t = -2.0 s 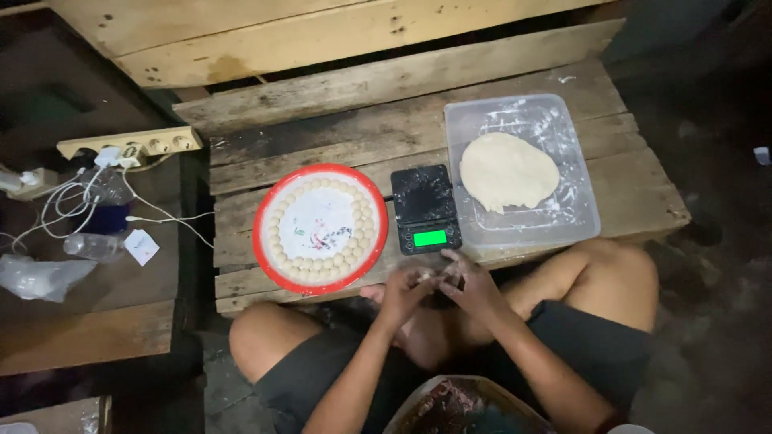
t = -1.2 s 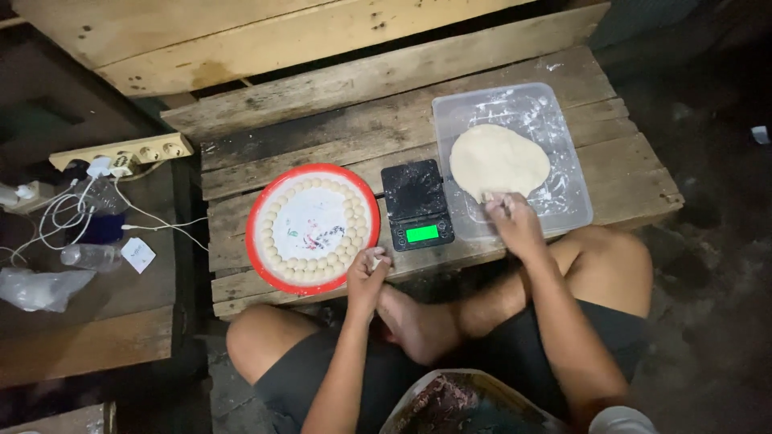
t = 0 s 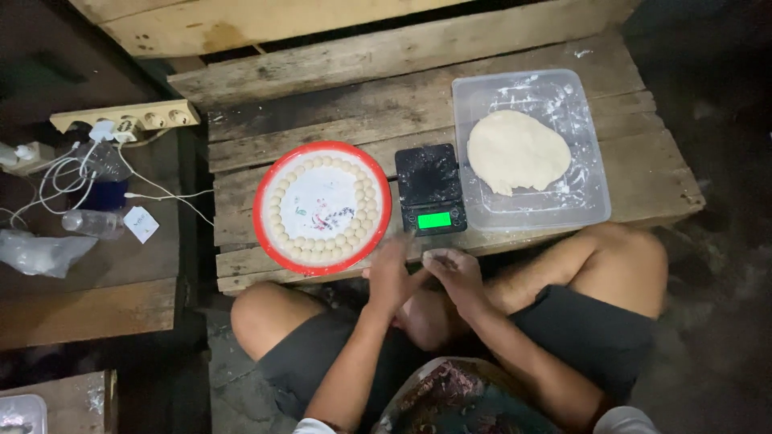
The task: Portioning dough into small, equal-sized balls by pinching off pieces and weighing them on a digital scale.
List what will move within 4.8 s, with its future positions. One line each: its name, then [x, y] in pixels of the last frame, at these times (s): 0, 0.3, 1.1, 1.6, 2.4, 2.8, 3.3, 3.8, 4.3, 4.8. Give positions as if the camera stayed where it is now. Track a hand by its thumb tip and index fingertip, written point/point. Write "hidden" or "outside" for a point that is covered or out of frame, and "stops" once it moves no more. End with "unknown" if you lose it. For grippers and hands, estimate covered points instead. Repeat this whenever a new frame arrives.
small dough piece: [439, 258] [458, 199] [426, 181] stops
left hand: [435, 264]/[413, 234] [430, 266]/[417, 231] [429, 261]/[421, 229] [426, 259]/[422, 235] [416, 248]/[408, 261] [409, 246]/[398, 263] [401, 244]/[403, 248] [409, 245]/[394, 260] [407, 246]/[392, 265] [402, 245]/[398, 237]
right hand: [425, 256]/[427, 252] [452, 198]/[451, 189] [430, 180]/[432, 172] [439, 171]/[432, 164] [519, 192]/[521, 180] [537, 196]/[543, 185] [683, 213]/[685, 205] [522, 192]/[528, 183] [526, 192]/[528, 189] [440, 174]/[437, 171]

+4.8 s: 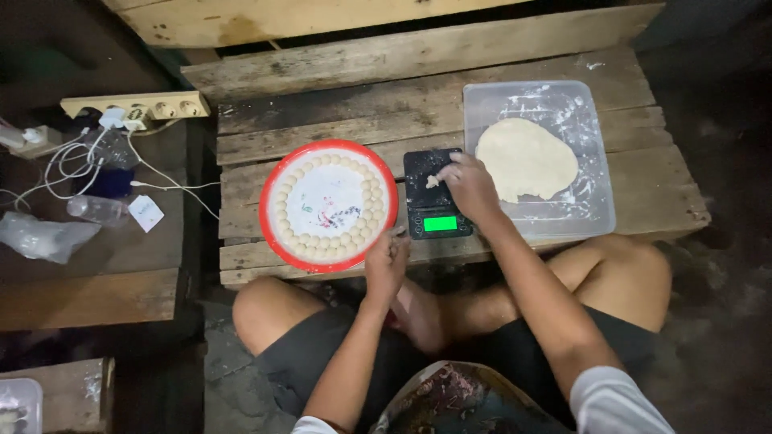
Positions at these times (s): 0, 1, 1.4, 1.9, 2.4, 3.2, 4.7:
left hand: [408, 244]/[404, 236] [426, 255]/[417, 260] [427, 250]/[416, 254] [432, 250]/[419, 254] [419, 250]/[407, 249] [440, 273]/[437, 271] [445, 266]/[438, 268]
right hand: [448, 177]/[445, 174] [528, 191]/[532, 188] [546, 185]/[544, 186] [537, 196]/[541, 201] [543, 170]/[535, 177] [467, 172]/[461, 177] [502, 240]/[514, 230]

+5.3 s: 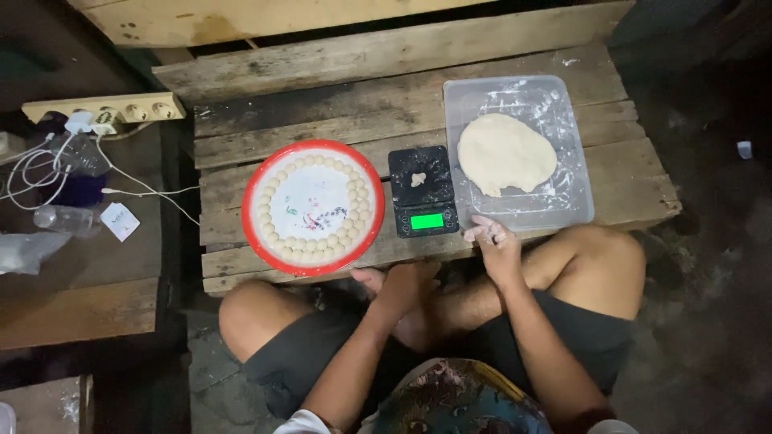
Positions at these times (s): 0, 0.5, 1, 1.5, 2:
right hand: [475, 231]/[472, 220] [477, 230]/[470, 223] [466, 232]/[455, 231] [470, 232]/[465, 223] [438, 205]/[448, 179]

